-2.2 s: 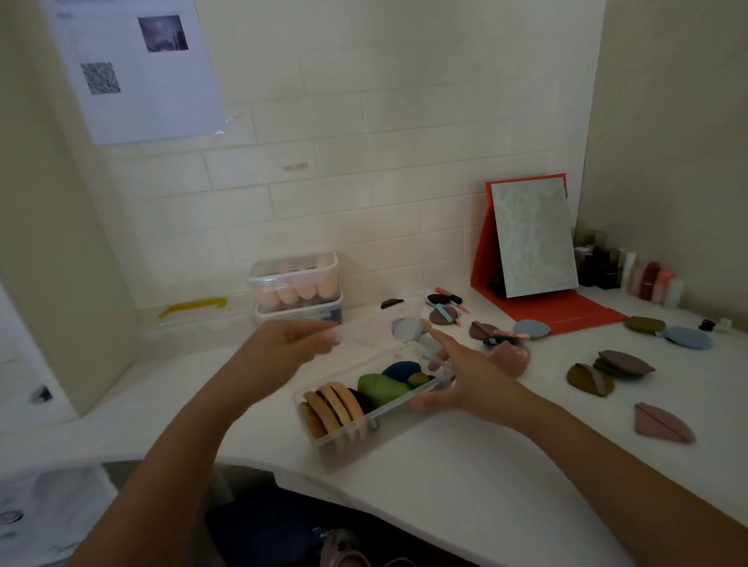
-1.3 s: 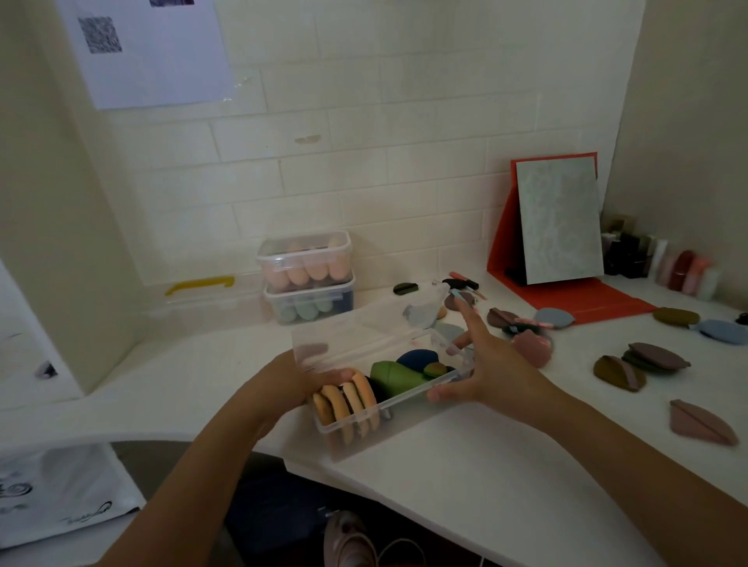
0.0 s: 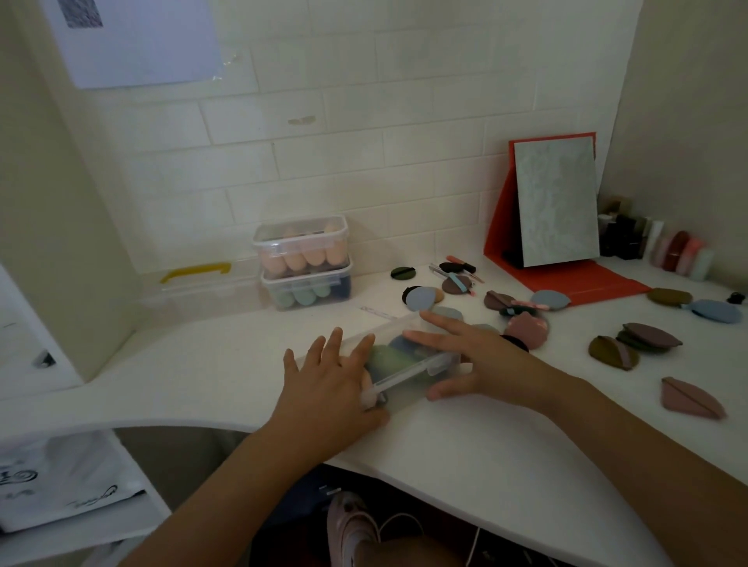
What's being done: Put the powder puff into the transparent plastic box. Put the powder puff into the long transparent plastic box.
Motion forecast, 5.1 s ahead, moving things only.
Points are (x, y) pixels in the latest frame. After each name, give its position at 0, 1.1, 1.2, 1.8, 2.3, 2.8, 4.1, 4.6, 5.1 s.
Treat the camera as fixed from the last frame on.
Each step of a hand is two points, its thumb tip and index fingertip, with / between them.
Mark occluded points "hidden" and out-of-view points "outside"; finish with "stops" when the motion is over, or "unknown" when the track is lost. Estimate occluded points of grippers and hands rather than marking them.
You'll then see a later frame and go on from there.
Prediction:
clear lidded box of orange, green and blue puffs: (397, 366) (360, 355) (340, 348) (295, 328) (278, 219) (302, 216) (292, 211) stops
long clear plastic box with yellow handle: (199, 296) (199, 296) (199, 296) (199, 296) (199, 296) (199, 296) (195, 315) (314, 352) (380, 350)
left hand: (391, 403)/(371, 326) (341, 382)/(341, 318) (323, 372)/(324, 314) (289, 352)/(282, 299) (263, 247)/(255, 189) (288, 219)/(278, 190) (181, 320)/(204, 282) (301, 362)/(331, 310) (357, 366)/(358, 317)
right hand: (425, 396)/(401, 328) (395, 359)/(374, 328) (373, 351)/(355, 321) (323, 331)/(327, 295) (355, 317)/(352, 322) (356, 321)/(350, 323) (340, 322)/(338, 303) (334, 377)/(329, 303) (415, 357)/(397, 310)

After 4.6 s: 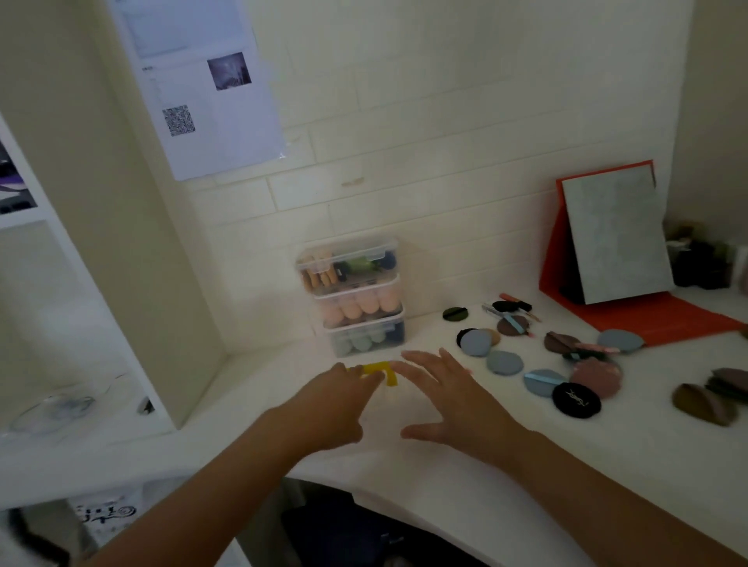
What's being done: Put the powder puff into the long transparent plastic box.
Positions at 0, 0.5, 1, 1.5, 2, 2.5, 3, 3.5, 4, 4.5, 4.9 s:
long clear plastic box with yellow handle: (376, 407) (439, 404) (436, 411) (421, 430) (402, 421) (397, 415) (403, 388) (411, 382) (410, 381) (410, 382) (392, 415)
round black powder puff: (506, 306) (506, 306) (506, 306) (506, 306) (506, 306) (506, 306) (506, 306) (506, 306) (499, 307) (484, 282) (409, 326)
thin pink makeup brush: (475, 382) (475, 382) (475, 382) (475, 382) (475, 382) (497, 352) (518, 323) (523, 309) (526, 311) (530, 314) (533, 316)
left hand: (364, 416)/(389, 363) (417, 420)/(415, 369) (410, 421)/(400, 399) (385, 344)/(388, 325) (406, 423)/(398, 391) (399, 427)/(396, 407) (412, 394)/(408, 381) (415, 387)/(411, 375) (414, 386)/(410, 374) (416, 385)/(409, 376) (405, 359)/(398, 349)
right hand: (396, 431)/(387, 357) (475, 412)/(454, 362) (473, 408)/(460, 372) (477, 410)/(488, 338) (447, 411)/(454, 395) (452, 367)/(456, 360) (508, 318)/(521, 317) (528, 300)/(530, 308) (507, 306)/(493, 303) (482, 282)/(485, 286) (413, 321)/(411, 313)

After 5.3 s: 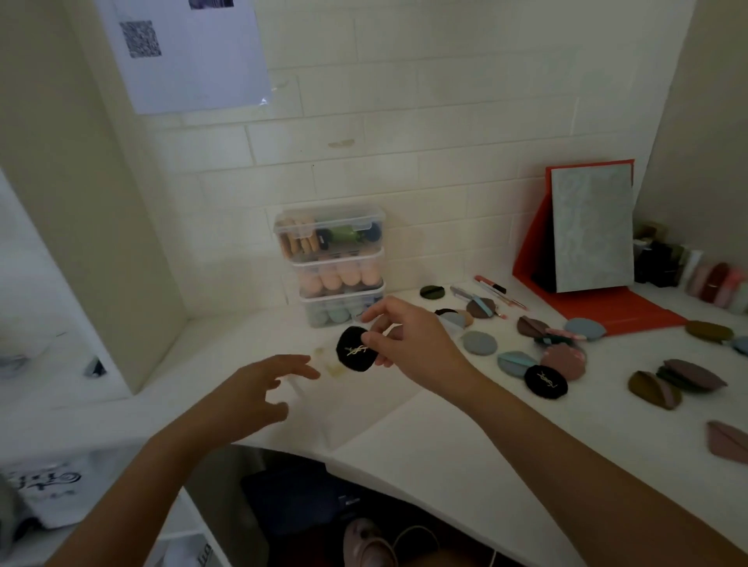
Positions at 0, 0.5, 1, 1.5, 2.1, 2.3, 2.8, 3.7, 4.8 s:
long clear plastic box with yellow handle: (362, 397) (398, 396) (414, 391) (426, 388) (419, 387) (418, 387) (429, 380) (403, 373) (401, 369)
round black powder puff: (356, 348) (355, 438) (399, 424) stops
round black powder puff with logo: (546, 381) (546, 381) (546, 381) (548, 379) (434, 399) (433, 404) (425, 424) hidden hidden
round black and tan powder puff: (466, 318) (466, 318) (466, 318) (466, 318) (466, 318) (466, 318) (466, 318) (466, 318) (455, 290)
left hand: (287, 408)/(321, 377) (364, 451)/(358, 412) (399, 456)/(390, 425) (426, 463)/(410, 434) (433, 462)/(417, 432) (434, 461)/(417, 430) (439, 461)/(423, 429) (415, 439)/(402, 411) (416, 433)/(403, 411)
right hand: (364, 335)/(363, 323) (342, 421)/(338, 420) (506, 339)/(503, 342) (546, 397)/(537, 363) (432, 380)/(432, 364) (430, 383)/(437, 374) (420, 415)/(414, 410) (481, 308)/(471, 303) (458, 285)/(449, 281)

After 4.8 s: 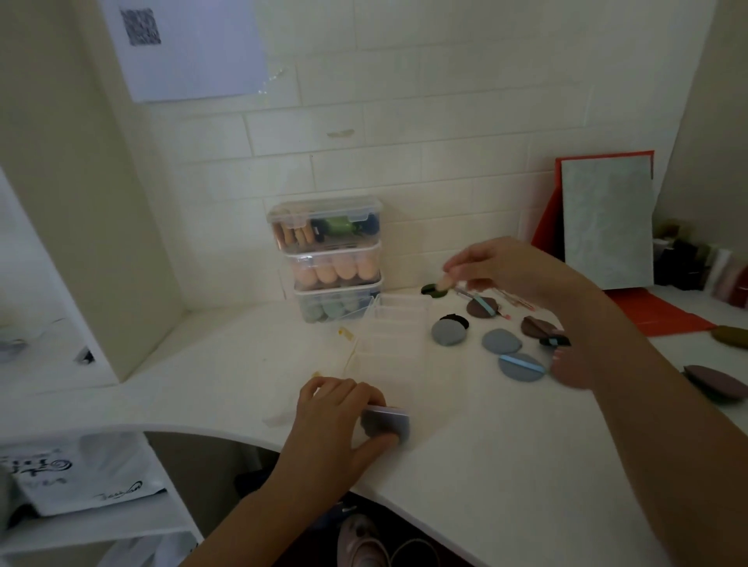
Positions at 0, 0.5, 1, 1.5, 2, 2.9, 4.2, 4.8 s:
round black and tan powder puff: (449, 282) (385, 360) (385, 379) (398, 399) hidden hidden hidden hidden
round black powder puff: (456, 320) (456, 320) (456, 320) (456, 320) (456, 320) (463, 293) (405, 395) (405, 397)
left hand: (397, 432)/(384, 408) (397, 433)/(384, 408) (398, 432)/(380, 406) (400, 433)/(386, 403) (402, 432)/(402, 399) (402, 430)/(400, 400) (402, 430)/(385, 405) (404, 431)/(391, 397)
right hand: (451, 276)/(442, 272) (374, 346)/(374, 347) (381, 366)/(381, 362) (385, 375)/(386, 375) (453, 297)/(448, 299) (469, 290)/(458, 291) (398, 375)/(383, 383) (397, 379)/(380, 378)

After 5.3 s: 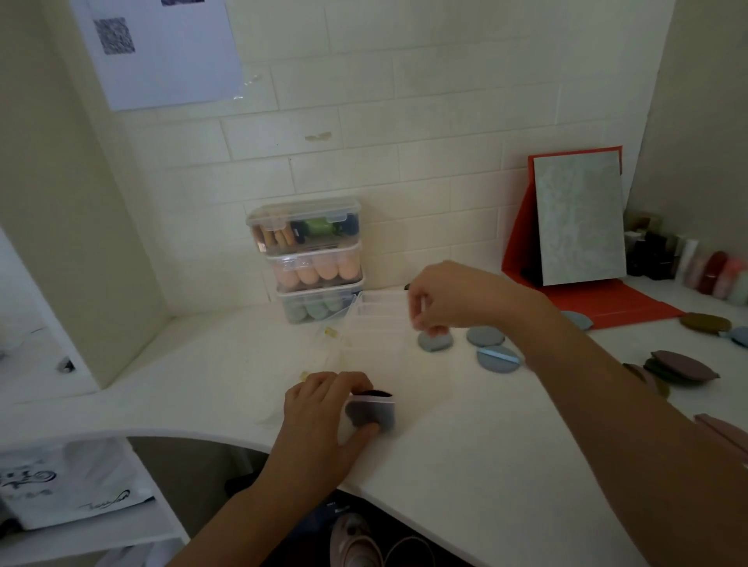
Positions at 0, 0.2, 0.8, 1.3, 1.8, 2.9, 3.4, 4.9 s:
long clear plastic box with yellow handle: (379, 359) (378, 358) (387, 361) (393, 367) stops
round blue powder puff: (499, 359) (499, 359) (498, 340) (390, 364) (397, 377) (396, 381) (396, 381) hidden
round blue powder puff: (435, 340) (435, 340) (435, 340) hidden hidden (444, 348) (458, 307) (398, 357)
left hand: (378, 424)/(374, 388) (379, 423)/(380, 390) (391, 424)/(396, 399) (396, 409)/(387, 376) (390, 348)/(396, 353) (388, 353)/(393, 366) (389, 349)/(386, 370) (377, 345)/(384, 355)
right hand: (416, 323)/(416, 324) (483, 337)/(480, 326) (487, 325)/(482, 308) (380, 342)/(379, 338) (396, 359)/(388, 359) (445, 345)/(438, 324) (459, 296)/(446, 292) (387, 346)/(397, 346)

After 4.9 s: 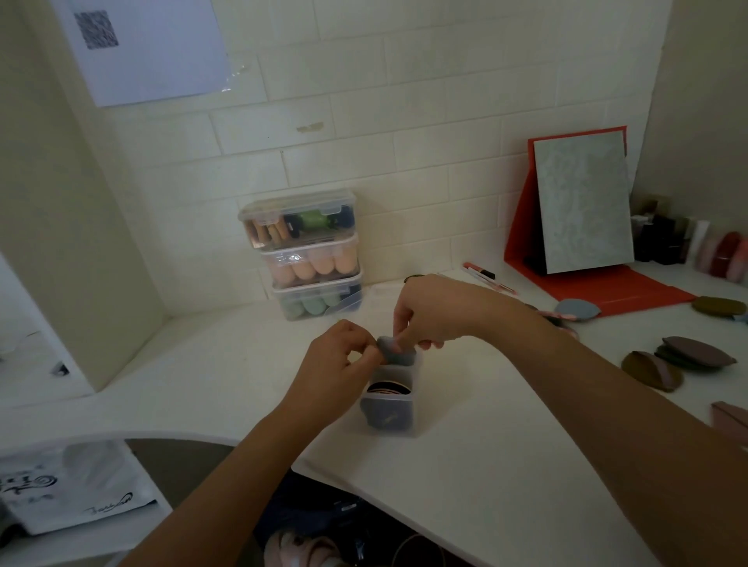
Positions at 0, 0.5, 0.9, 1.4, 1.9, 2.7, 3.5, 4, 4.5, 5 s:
long clear plastic box with yellow handle: (393, 360) (395, 357) (395, 356) (397, 356) (399, 355) (407, 358) stops
round blue powder puff: (395, 351) (396, 368) hidden hidden hidden hidden hidden hidden hidden hidden
round blue powder puff: hidden hidden (487, 327) (464, 305) (397, 320) (409, 349) (411, 369) hidden hidden hidden
blue teardrop powder puff: (576, 310) (576, 310) (576, 310) (576, 310) (576, 310) (576, 310) (581, 304) (583, 302) (423, 278) (422, 340)
left hand: (373, 338)/(380, 348) (375, 342)/(388, 358) (390, 345)/(400, 360) (392, 345)/(402, 361) (388, 339)/(404, 351) (393, 341)/(406, 352) (396, 344)/(413, 358) (403, 347)/(415, 357) (404, 348)/(414, 357) (409, 347)/(397, 355)
right hand: (383, 339)/(394, 339) (384, 338)/(390, 340) (476, 319)/(478, 306) (462, 294)/(471, 294) (393, 302)/(399, 304) (394, 332)/(399, 332) (530, 286)/(533, 292) (567, 286)/(567, 284) (422, 282)/(423, 274) (414, 337)/(419, 333)

